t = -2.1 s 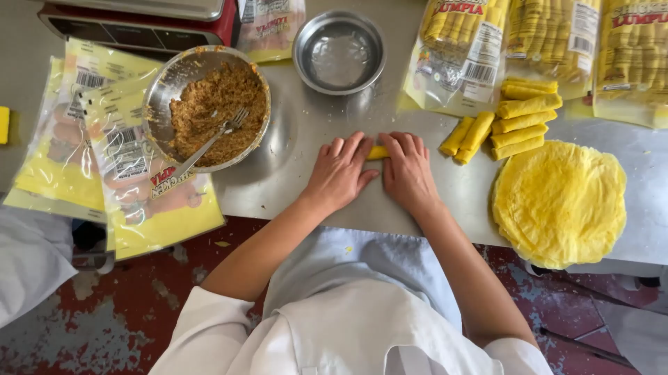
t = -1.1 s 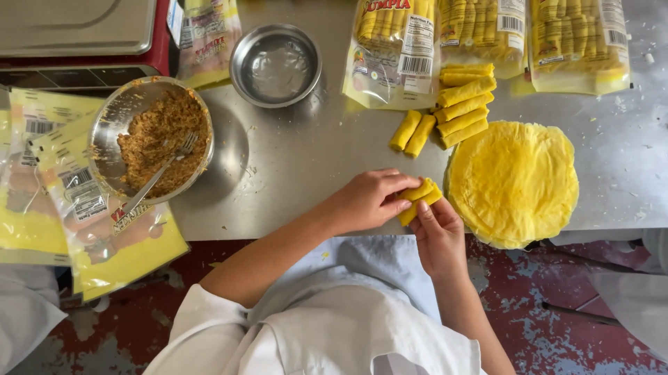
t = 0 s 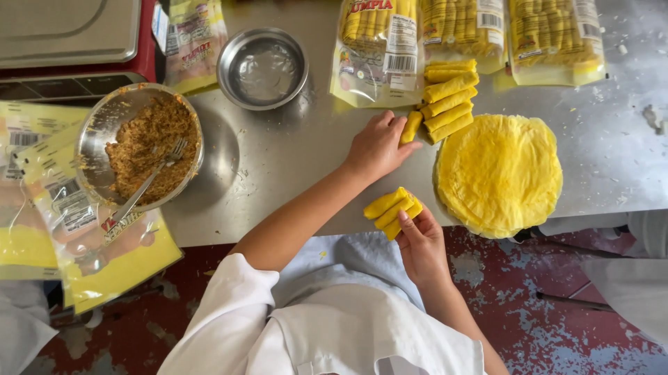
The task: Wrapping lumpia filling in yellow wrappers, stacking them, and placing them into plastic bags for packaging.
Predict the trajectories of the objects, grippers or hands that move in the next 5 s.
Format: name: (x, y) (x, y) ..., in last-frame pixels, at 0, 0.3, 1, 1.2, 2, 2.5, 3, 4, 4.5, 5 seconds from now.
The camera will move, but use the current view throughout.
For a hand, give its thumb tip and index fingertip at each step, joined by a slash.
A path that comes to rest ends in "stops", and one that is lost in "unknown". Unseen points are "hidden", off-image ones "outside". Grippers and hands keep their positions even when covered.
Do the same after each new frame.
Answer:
bunch of yellow lumpia rolls: (394, 211) (411, 206) (442, 211) (436, 216) (440, 219) (407, 209) (376, 215) (316, 190) (293, 199) (298, 200)
plastic bag of chicken lumpia: (378, 44) (378, 44) (378, 44) (378, 44) (378, 44) (378, 44) (378, 44) (378, 44) (369, 35) (361, 60)
left hand: (416, 148)/(403, 127) (385, 184)/(402, 158) (428, 167)/(435, 158) (435, 129)/(433, 120) (438, 135)/(441, 126) (377, 197)/(387, 179) (359, 218)/(364, 185) (318, 216)/(297, 162) (279, 215)/(290, 173) (287, 219)/(288, 176)
right hand: (402, 211)/(401, 196) (421, 205)/(418, 193) (436, 197)/(440, 179) (427, 205)/(431, 188) (431, 210)/(433, 195) (400, 202)/(401, 195) (376, 212)/(377, 202) (344, 183)/(338, 156) (380, 93)/(375, 89) (374, 94)/(369, 95)

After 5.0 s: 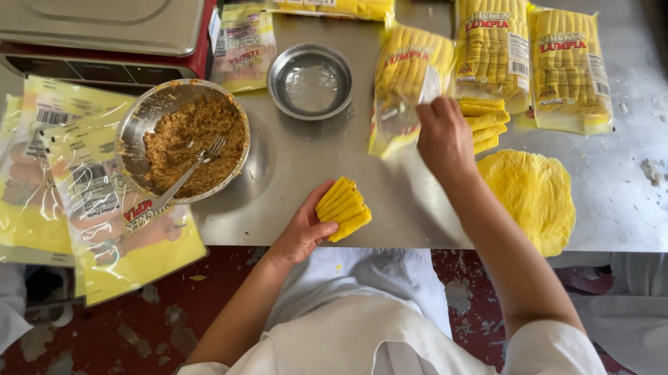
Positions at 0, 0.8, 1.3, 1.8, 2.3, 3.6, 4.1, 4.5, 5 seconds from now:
bunch of yellow lumpia rolls: (343, 208) (315, 239) (359, 197) hidden hidden hidden hidden hidden hidden
small bunch of yellow lumpia rolls: hidden hidden hidden hidden hidden (481, 214) (502, 196) (491, 205) (467, 206)
plastic bag of chicken lumpia: (411, 85) (378, 168) (385, 168) (383, 163) (380, 169) stops
left hand: (335, 226)/(332, 185) (309, 262)/(300, 222) (375, 235)/(353, 200) (366, 229)/(359, 185) (327, 232)/(326, 223) (482, 136)/(483, 116) (488, 196)/(493, 185) (479, 206)/(495, 181) (459, 207)/(467, 173)
right hand: (427, 118)/(421, 118) (361, 255)/(361, 252) (364, 253)/(365, 252) (377, 238)/(377, 225) (486, 124)/(502, 118) (490, 212)/(491, 194) (502, 204)/(506, 185) (499, 212)/(503, 186) (477, 215)/(478, 182)

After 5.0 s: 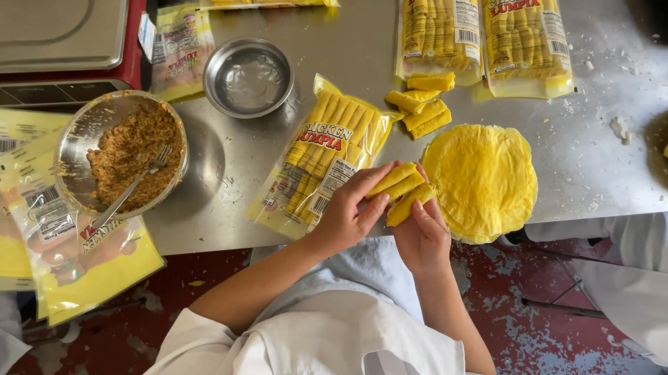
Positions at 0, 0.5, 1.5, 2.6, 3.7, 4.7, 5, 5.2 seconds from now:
small bunch of yellow lumpia rolls: (401, 193) (387, 203) (354, 206) (251, 233) (255, 220) stops
left hand: (386, 195)/(392, 159) (302, 94)/(290, 80) (337, 214)/(336, 178) (264, 251)/(232, 228) (255, 242)/(226, 224) (263, 258)/(244, 235) (259, 258)/(241, 236) (265, 248)/(247, 224)
right hand: (415, 201)/(416, 166) (398, 205)/(398, 172) (361, 211)/(366, 173) (281, 229)/(272, 203) (248, 192)/(247, 186) (246, 202)/(246, 203) (251, 205)/(251, 204) (242, 211)/(244, 211)

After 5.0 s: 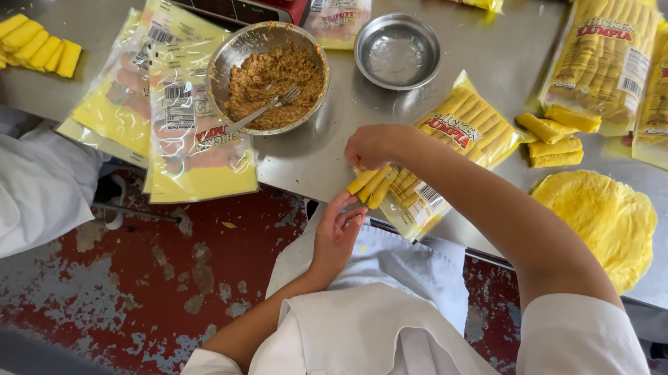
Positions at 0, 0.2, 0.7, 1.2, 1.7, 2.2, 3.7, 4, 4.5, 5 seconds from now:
plastic bag of chicken lumpia: (444, 149) (442, 149) (441, 152) (448, 158) (437, 157) (448, 147) (511, 49) stops
left hand: (359, 219)/(346, 192) (371, 211)/(360, 184) (381, 199)/(377, 169) (390, 167)/(402, 158) (404, 191)/(410, 196) (526, 72)/(523, 84) (455, 218)/(469, 216) (453, 223)/(465, 221) (458, 229)/(468, 228) (531, 254)/(543, 245)
right hand: (361, 169)/(359, 168) (355, 170)/(354, 172) (357, 175)/(354, 170) (530, 135)/(555, 114) outside (660, 131)/outside (631, 248)/(640, 259) (627, 248)/(643, 258) (590, 251)/(597, 245) (595, 242)/(592, 247)

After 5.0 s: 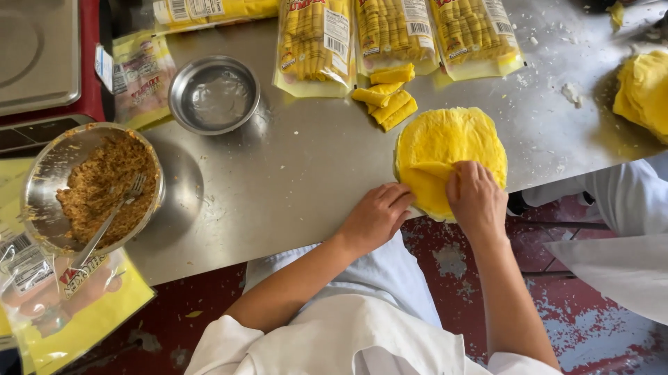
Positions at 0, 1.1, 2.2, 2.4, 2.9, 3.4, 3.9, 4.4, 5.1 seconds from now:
yellow lumpia wrapper: (451, 158) (470, 135) (309, 200) (294, 213) (302, 199) (299, 202) (268, 232) (277, 179) (283, 205)
yellow lumpia wrapper: hidden hidden hidden hidden (339, 182) (374, 193) (448, 158) stops
metal fork: (109, 221) (109, 221) (109, 221) (109, 221) (109, 221) (109, 221) (109, 221) (109, 221) (96, 197)
left hand: (411, 213)/(415, 200) (463, 142)/(448, 129) (314, 231)/(320, 215) (325, 213)/(320, 209) (296, 211)/(298, 211) (261, 209)/(265, 197) (266, 228)/(277, 228) (231, 213)/(237, 212) (49, 227)/(70, 225)
right hand: (454, 173)/(456, 176) (428, 164)/(465, 141) (353, 200)/(350, 197) (330, 218)/(325, 219) (338, 204)/(343, 201) (385, 196)/(371, 186) (377, 196)/(408, 146) (314, 201)/(304, 189) (303, 241)/(292, 229)

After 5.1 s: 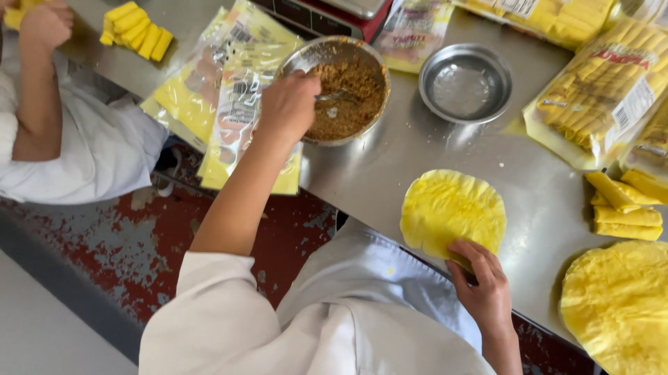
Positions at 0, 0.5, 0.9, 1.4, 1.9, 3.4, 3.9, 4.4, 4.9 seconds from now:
yellow lumpia wrapper: (453, 217) (451, 213) (452, 215) (456, 214) (456, 199) (468, 219) (470, 223) (470, 226) (469, 217)
metal fork: (324, 98) (317, 106) (322, 100) (410, 216) (312, 110) stops
left hand: (297, 99)/(310, 108) (296, 111)/(303, 116) (302, 110)/(306, 106) (387, 208)/(390, 213) (377, 152)/(386, 142) (472, 201)/(480, 193) (453, 225)/(477, 197) (459, 240)/(468, 215) (440, 224)/(452, 218)
right hand: (451, 262)/(456, 246) (448, 261)/(452, 245) (450, 260)/(452, 244) (458, 266)/(456, 269) (459, 221)/(456, 210) (471, 246)/(462, 235) (468, 249)/(461, 240) (472, 266)/(501, 231) (481, 243)/(490, 228)

